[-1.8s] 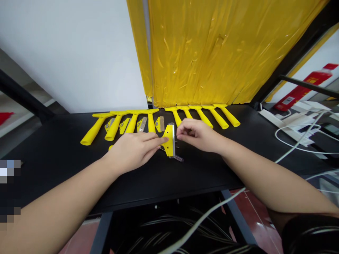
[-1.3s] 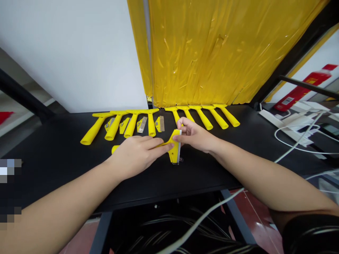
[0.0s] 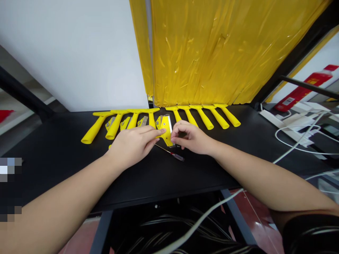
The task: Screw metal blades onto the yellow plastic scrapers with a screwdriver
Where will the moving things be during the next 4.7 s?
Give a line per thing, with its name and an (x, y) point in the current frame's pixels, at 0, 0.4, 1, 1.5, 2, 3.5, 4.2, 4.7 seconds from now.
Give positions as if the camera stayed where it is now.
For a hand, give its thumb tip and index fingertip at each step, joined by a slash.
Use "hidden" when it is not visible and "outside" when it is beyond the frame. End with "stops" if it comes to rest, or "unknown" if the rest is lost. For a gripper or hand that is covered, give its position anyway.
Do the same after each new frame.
yellow plastic scraper with blade: (154, 134) (159, 137) (159, 140) (155, 129) (139, 139) (145, 153) (145, 149) (142, 144)
small red-handled screwdriver: (173, 154) (173, 154) (173, 154) (173, 154) (176, 150) (191, 124) (179, 124) (178, 127)
left hand: (158, 139)/(164, 132) (161, 142)/(169, 134) (156, 144)/(171, 145) (155, 140)/(166, 137) (152, 128)/(145, 121) (163, 136)/(156, 128) (161, 133)/(152, 125) (156, 128)/(145, 121)
right hand: (171, 141)/(174, 141) (167, 145)/(179, 133) (168, 143)/(171, 140) (173, 132)/(177, 139) (185, 152)/(180, 155) (176, 135)/(192, 133) (177, 133)/(183, 126) (181, 132)/(182, 130)

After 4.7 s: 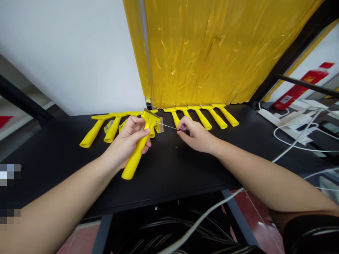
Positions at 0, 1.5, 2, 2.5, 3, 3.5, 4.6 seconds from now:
left hand: (153, 131)/(142, 123) (155, 137)/(147, 131) (154, 138)/(147, 131) (153, 135)/(145, 130) (151, 133)/(144, 129) (151, 133)/(144, 128) (153, 135)/(144, 131)
right hand: (179, 134)/(180, 131) (177, 127)/(180, 130) (177, 125)/(182, 130) (178, 124)/(180, 134) (176, 127)/(179, 132) (176, 132)/(180, 129) (176, 126)/(183, 134)

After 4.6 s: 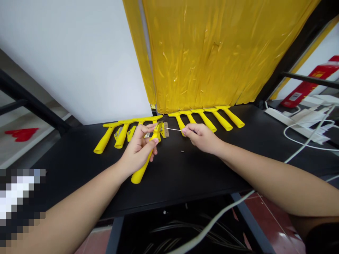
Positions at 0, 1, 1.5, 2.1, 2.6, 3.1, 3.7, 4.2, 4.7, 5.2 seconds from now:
yellow plastic scraper with blade: (148, 152) (146, 153) (145, 154) (145, 155) (143, 154) (145, 156) (147, 155) (147, 157) (154, 166) (153, 167)
small red-handled screwdriver: (180, 131) (178, 136) (201, 130) (200, 219) (246, 84) (212, 114) (181, 141) (181, 155) (182, 135) (181, 136)
small metal screw: (182, 151) (182, 151) (182, 151) (182, 151) (182, 151) (182, 151) (182, 151) (178, 148) (172, 143) hidden
left hand: (158, 140)/(150, 136) (159, 141)/(154, 134) (157, 139)/(152, 133) (159, 140)/(155, 133) (159, 140)/(154, 132) (160, 141)/(154, 134) (159, 139)/(154, 134) (161, 140)/(156, 136) (170, 150)/(168, 146) (172, 155)/(169, 151)
right hand: (180, 130)/(187, 138) (177, 139)/(183, 146) (205, 135)/(207, 142) (212, 215)/(210, 223) (245, 92)/(241, 92) unknown

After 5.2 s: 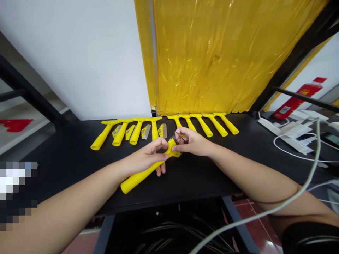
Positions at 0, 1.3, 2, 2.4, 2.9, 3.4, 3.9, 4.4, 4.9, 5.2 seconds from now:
yellow plastic scraper with blade: (152, 166) (145, 154) (145, 151) (145, 151) (145, 151) (145, 150) (145, 150) (145, 149) stops
small red-handled screwdriver: (180, 137) (178, 136) (176, 131) (178, 133) (177, 131) (177, 130) (177, 131) stops
left hand: (171, 155)/(168, 151) (160, 139)/(154, 134) (157, 137)/(154, 129) (157, 136)/(153, 128) (156, 135)/(152, 128) (156, 136)/(152, 128) (157, 136)/(152, 127) (156, 136)/(152, 125) (155, 137)/(151, 129) (155, 137)/(152, 129)
right hand: (171, 153)/(179, 140) (177, 140)/(181, 138) (178, 130)/(181, 137) (178, 131)/(182, 138) (177, 133)/(180, 135) (181, 129)/(182, 134) (180, 131)/(181, 137) (176, 132)/(182, 142) (177, 138)/(181, 137) (178, 136)/(182, 138)

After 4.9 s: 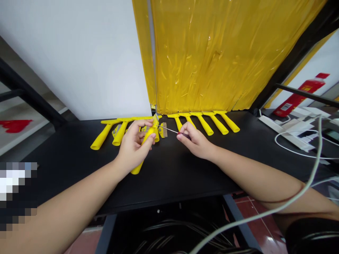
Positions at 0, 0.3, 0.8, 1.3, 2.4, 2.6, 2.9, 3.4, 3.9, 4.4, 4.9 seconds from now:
yellow plastic scraper with blade: (145, 146) (145, 146) (145, 142) (144, 136) (167, 127) (169, 127) (169, 127) (170, 127) (168, 128) (171, 127) (170, 125)
small red-handled screwdriver: (177, 133) (177, 132) (176, 134) (178, 132) (180, 137) stops
left hand: (155, 136)/(151, 128) (155, 136)/(152, 128) (154, 137)/(150, 128) (151, 135)/(147, 125) (171, 118)/(167, 115) (172, 118)/(168, 114) (173, 117)/(169, 113) (174, 120)/(169, 116) (167, 124)/(173, 121) (168, 126)/(173, 121) (161, 125)/(158, 122)
right hand: (177, 137)/(181, 136) (178, 135)/(183, 136) (176, 135)/(184, 142) (181, 135)/(180, 141) stops

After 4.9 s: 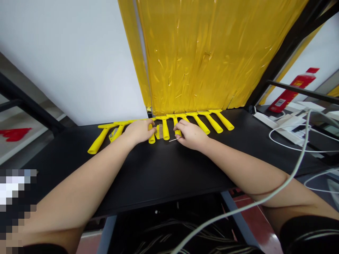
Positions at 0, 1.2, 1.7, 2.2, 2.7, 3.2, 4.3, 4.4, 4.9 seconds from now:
small red-handled screwdriver: (177, 139) (183, 139) (194, 118) (193, 119) (184, 131) (177, 138) hidden hidden hidden
yellow plastic scraper: (151, 132) (177, 127) (188, 119) (187, 120) (179, 133) (162, 129) (148, 142) (148, 141) (144, 135)
metal scraper blade: (161, 131) hidden (161, 131) (161, 150) (172, 151) (166, 150) (165, 150) (166, 151) (173, 142)
yellow plastic clamp plate: (158, 133) hidden (158, 133) (159, 155) (171, 156) (168, 156) stops
left hand: (156, 127)/(153, 124) (178, 138)/(174, 131) (155, 133)/(161, 133) (151, 150)/(157, 153) (166, 150)/(170, 151) (164, 129)/(164, 130) (159, 139)/(157, 138) (159, 139)/(158, 138) (154, 133)/(153, 131)
right hand: (177, 136)/(174, 132) (171, 124)/(174, 130) (181, 115)/(184, 121) (179, 120)/(184, 123) (173, 139)/(179, 137) (166, 146)/(174, 140) (175, 152)/(173, 153) (177, 152)/(174, 153) (175, 145)/(176, 144)

